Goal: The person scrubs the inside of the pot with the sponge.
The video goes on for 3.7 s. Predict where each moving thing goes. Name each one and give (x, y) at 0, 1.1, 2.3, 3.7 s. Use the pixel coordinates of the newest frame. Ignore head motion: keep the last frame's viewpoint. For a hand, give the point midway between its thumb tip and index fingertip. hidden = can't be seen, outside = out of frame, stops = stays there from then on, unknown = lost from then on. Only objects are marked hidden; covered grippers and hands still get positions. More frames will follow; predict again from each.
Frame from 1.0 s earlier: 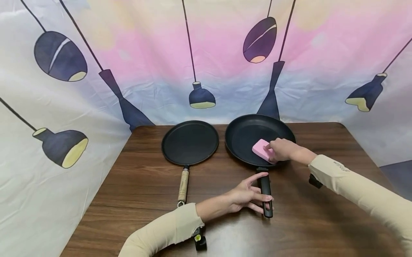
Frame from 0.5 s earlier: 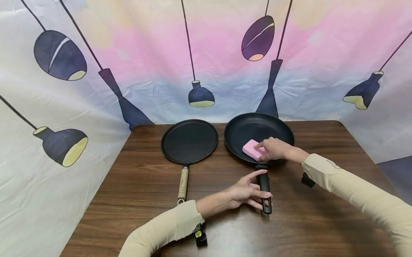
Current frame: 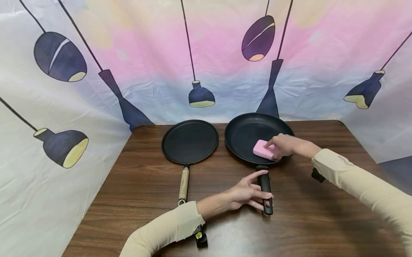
pink sponge: (265, 150) hidden (285, 143) (307, 132)

